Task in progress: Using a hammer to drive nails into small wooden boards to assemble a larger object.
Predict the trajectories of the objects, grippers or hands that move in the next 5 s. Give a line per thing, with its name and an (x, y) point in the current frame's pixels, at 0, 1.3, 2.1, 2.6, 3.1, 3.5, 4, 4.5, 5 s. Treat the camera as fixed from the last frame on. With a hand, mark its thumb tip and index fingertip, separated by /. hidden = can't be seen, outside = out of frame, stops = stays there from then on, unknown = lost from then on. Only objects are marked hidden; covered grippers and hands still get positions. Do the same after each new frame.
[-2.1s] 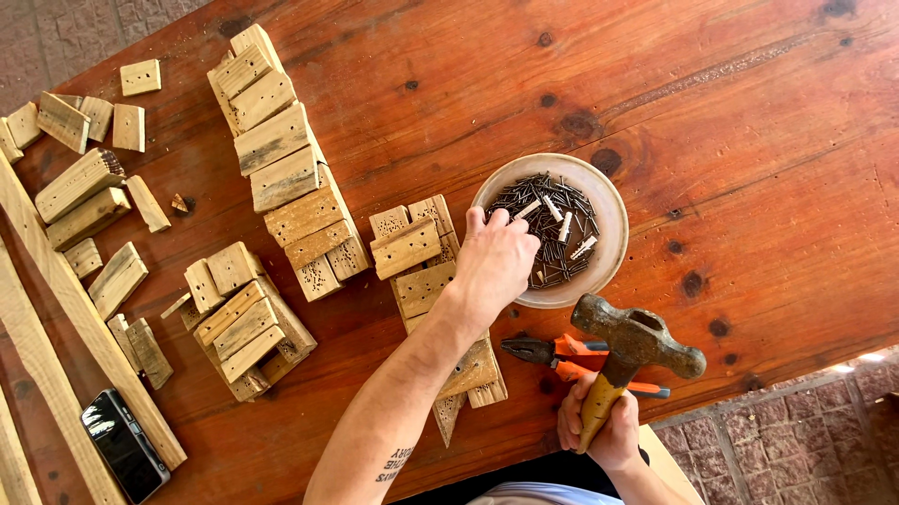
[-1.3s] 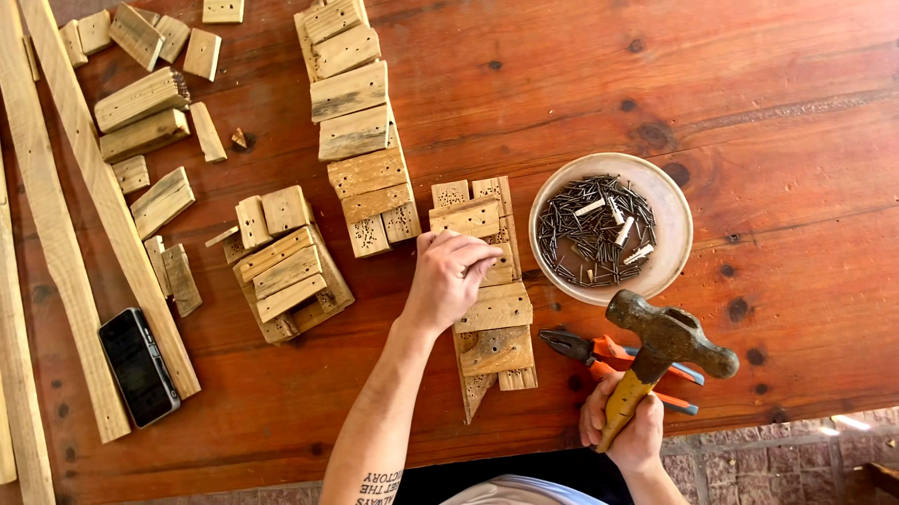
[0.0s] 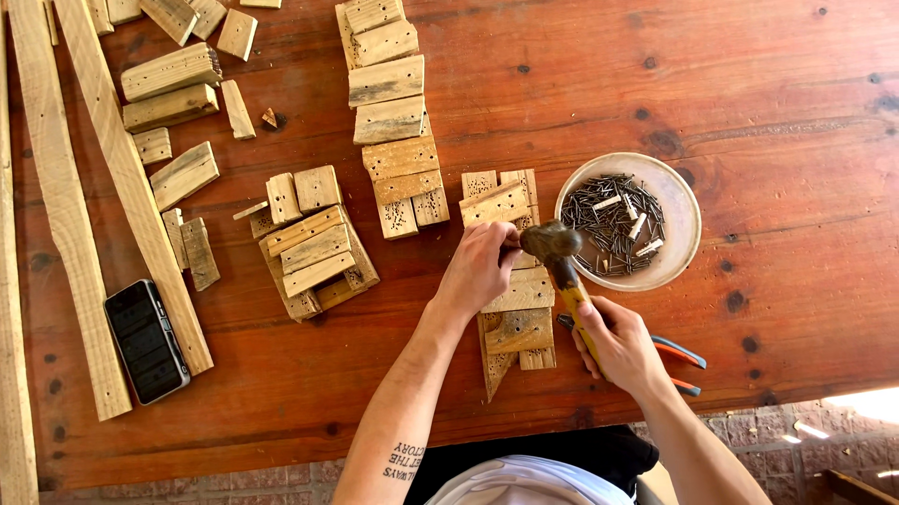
ball-peen hammer with yellow handle: (565, 272) (583, 281) (673, 353) (668, 357) (667, 356) (665, 350) (648, 336) (538, 276) (551, 267)
left hand: (516, 256)/(514, 243) (492, 276)/(508, 271) (535, 261)/(530, 256) (580, 241)/(583, 244) (589, 233)/(599, 243) (500, 237)/(501, 232) (495, 253)/(494, 248) (486, 251)/(480, 243) (485, 260)/(481, 249)
right hand: (586, 303)/(565, 313) (600, 315)/(575, 321) (671, 383)/(623, 371) (666, 388)/(619, 372) (666, 387)/(619, 372) (665, 380)/(618, 368) (652, 370)/(611, 365) (562, 302)/(544, 310) (576, 304)/(552, 302)

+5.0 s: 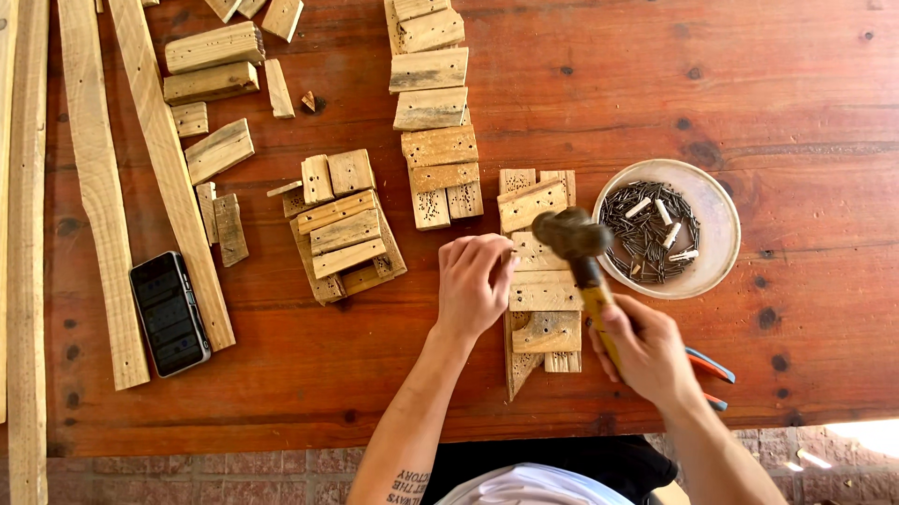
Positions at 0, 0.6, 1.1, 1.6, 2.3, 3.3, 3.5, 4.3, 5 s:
ball-peen hammer with yellow handle: (586, 269) (580, 254) (566, 259) (571, 279) (668, 369) (730, 384) (735, 383) (714, 375) (704, 361)
slatted wooden assembly with pointed end: (542, 282) (542, 284) (542, 284) (542, 286) (542, 286) (551, 336) stops
small wooden slat with holes: (531, 205) (531, 205) (531, 205) (531, 205) (551, 201) (649, 233) (649, 233) (649, 233) (590, 258)
left hand: (517, 258)/(515, 247) (513, 281)/(518, 270) (513, 282)/(512, 276) (513, 283)/(513, 278) (539, 215)/(544, 191) (654, 248)/(651, 267) (641, 272)/(652, 270) (580, 249)/(585, 239) (566, 275)/(571, 271)
right hand: (610, 308)/(583, 305) (610, 286)/(591, 319) (598, 295)/(597, 330) (596, 310)/(590, 345) (673, 399)/(630, 391) (724, 411)/(666, 392) (725, 410)/(669, 389) (713, 402)/(655, 387) (701, 390)/(649, 380)

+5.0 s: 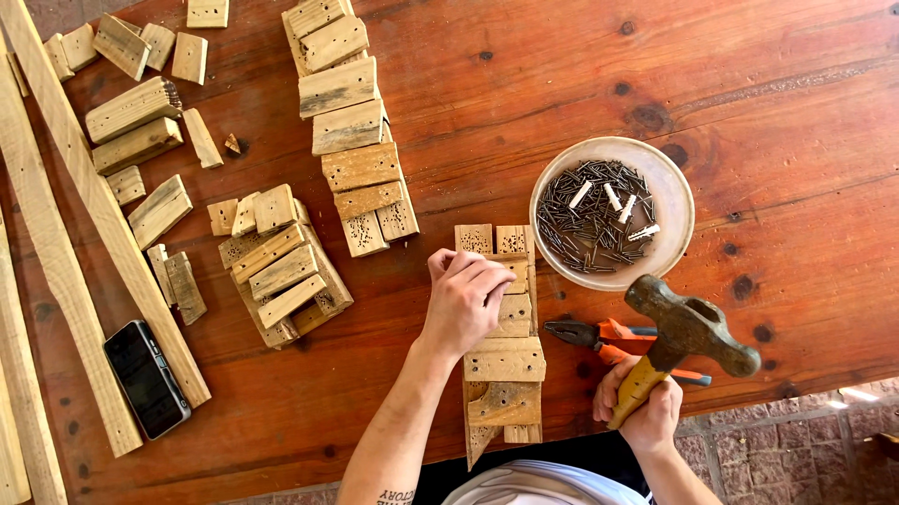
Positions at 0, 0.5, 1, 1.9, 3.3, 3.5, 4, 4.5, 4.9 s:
ball-peen hammer with yellow handle: (667, 351) (563, 319) (581, 318) (550, 316) (670, 362) (674, 357) (666, 353) (603, 335) (529, 307)
small wooden slat with holes: (506, 276) (493, 286) (484, 301) (475, 294) (498, 272) (498, 272) (498, 272) (487, 286) (472, 290)
left hand: (511, 281)/(514, 278) (513, 284)/(502, 270) (492, 298)/(495, 287) (487, 306)/(495, 293) (572, 246)/(571, 249) (570, 236)/(578, 237) (473, 272)/(471, 265) (473, 281)/(475, 277) (469, 279)/(462, 265)
right hand: (663, 385)/(616, 375) (575, 353)/(569, 371) (598, 357)/(576, 352) (573, 352)/(579, 384) (674, 397)/(624, 384) (675, 395)/(627, 380) (668, 391)/(620, 385) (615, 370)/(584, 374) (554, 338)/(536, 356)

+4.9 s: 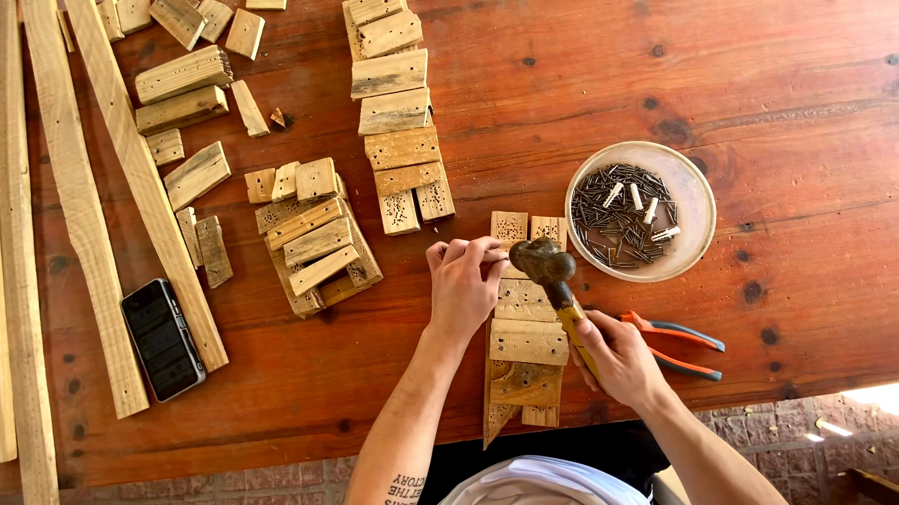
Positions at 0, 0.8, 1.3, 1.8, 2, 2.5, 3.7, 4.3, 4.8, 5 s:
ball-peen hammer with yellow handle: (559, 292) (551, 281) (551, 286) (637, 344) (640, 345) (639, 342) (624, 339) (550, 288) (553, 265) (559, 247)
slatted wooden assembly with pointed end: (527, 325) (528, 324) (529, 325) (526, 328) (526, 331) (516, 95) stops
small wooden slat with holes: (517, 262) (517, 264) (523, 264) (527, 265) (524, 266) (509, 39) stops
left hand: (504, 261)/(500, 245) (499, 285)/(502, 278) (498, 288)/(502, 277) (508, 276)/(510, 259) (506, 279)/(506, 262) (546, 395)/(540, 348) (473, 216)/(414, 176) (461, 204)/(402, 171) (382, 150)/(350, 133) (372, 112)/(342, 100)
right hand: (583, 321)/(562, 339) (575, 310)/(564, 318) (577, 317)/(566, 331) (649, 371)/(615, 372) (653, 372)/(618, 370) (652, 373)/(616, 372) (635, 375)/(606, 370) (555, 335)/(560, 325) (537, 301)/(553, 264) (438, 174)/(454, 139)

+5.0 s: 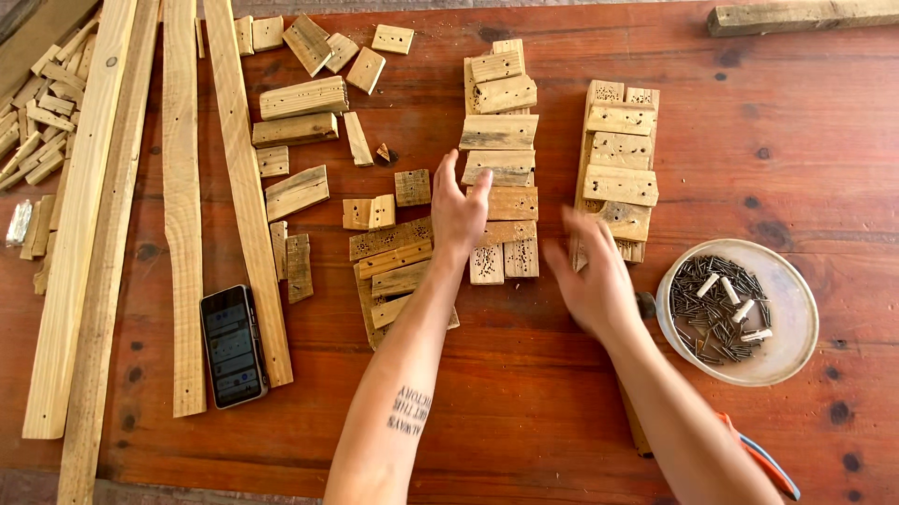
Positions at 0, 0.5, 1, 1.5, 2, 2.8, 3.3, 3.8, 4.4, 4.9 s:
ball-peen hammer with yellow handle: (642, 316) (642, 316) (642, 316) (642, 316) (642, 316) (622, 334) (645, 319) (648, 334) stops
long slatted wooden assembly: (500, 164) (505, 174) (503, 232) (517, 290) (536, 329) (533, 333) (533, 333) (536, 317) stops
left hand: (490, 171)/(457, 152) (501, 185)/(470, 154) (502, 253)/(471, 221) (515, 315)/(483, 280) (533, 355)/(500, 317) outside/(506, 436) (556, 495)/(515, 420) (556, 471)/(518, 397) (566, 465)/(524, 389) (549, 451)/(528, 400)
right hand: (546, 242)/(563, 209) (505, 191)/(523, 159) (510, 261)/(528, 225) (521, 323)/(541, 284) (540, 362)/(560, 321) (621, 368)/(641, 332) (636, 347)/(661, 314) (596, 391)/(611, 353) (614, 409)/(615, 388) (648, 411)/(655, 387)

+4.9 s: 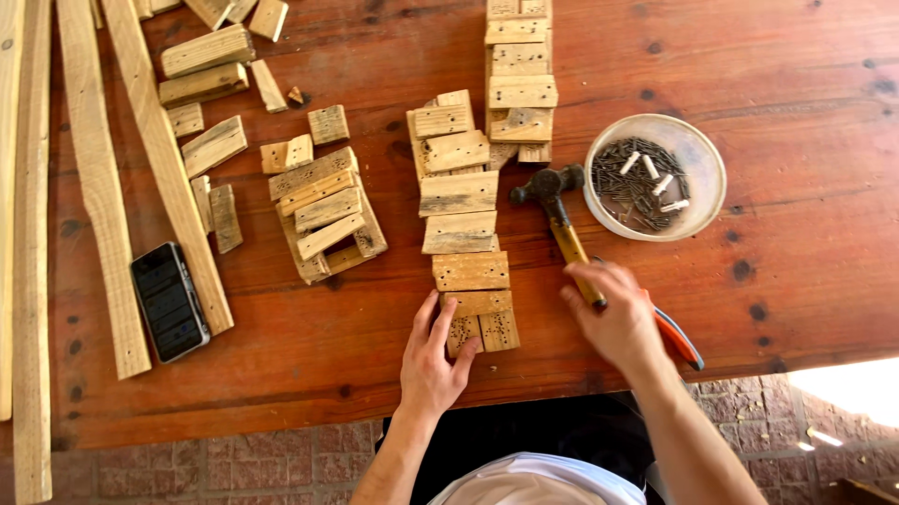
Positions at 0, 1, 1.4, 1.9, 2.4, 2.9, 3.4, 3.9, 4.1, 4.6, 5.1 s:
ball-peen hammer with yellow handle: (560, 222) (560, 222) (560, 222) (560, 222) (560, 222) (560, 222) (546, 221) (549, 213) (544, 215) (587, 258) (542, 324)
small metal nail: hidden hidden hidden (592, 245) (492, 296) (478, 302) hidden hidden hidden hidden hidden
left hand: (478, 339)/(452, 297) (474, 334)/(447, 298) (473, 336)/(445, 298) (474, 334)/(448, 298) (465, 339)/(453, 305) (461, 331)/(455, 314) (494, 323)/(492, 313) (498, 316)/(496, 307) (497, 316)/(495, 308) (495, 314)/(494, 306) (495, 316)/(490, 316)
right hand: (565, 290)/(566, 266) (614, 271)/(608, 257) (599, 260)/(604, 253) (605, 250)/(608, 247) (503, 296)/(503, 295) (503, 304)/(497, 308) (537, 263)/(559, 254) (542, 255)/(567, 263) (531, 250)/(557, 264) (599, 310)/(573, 293) (564, 350)/(562, 380)

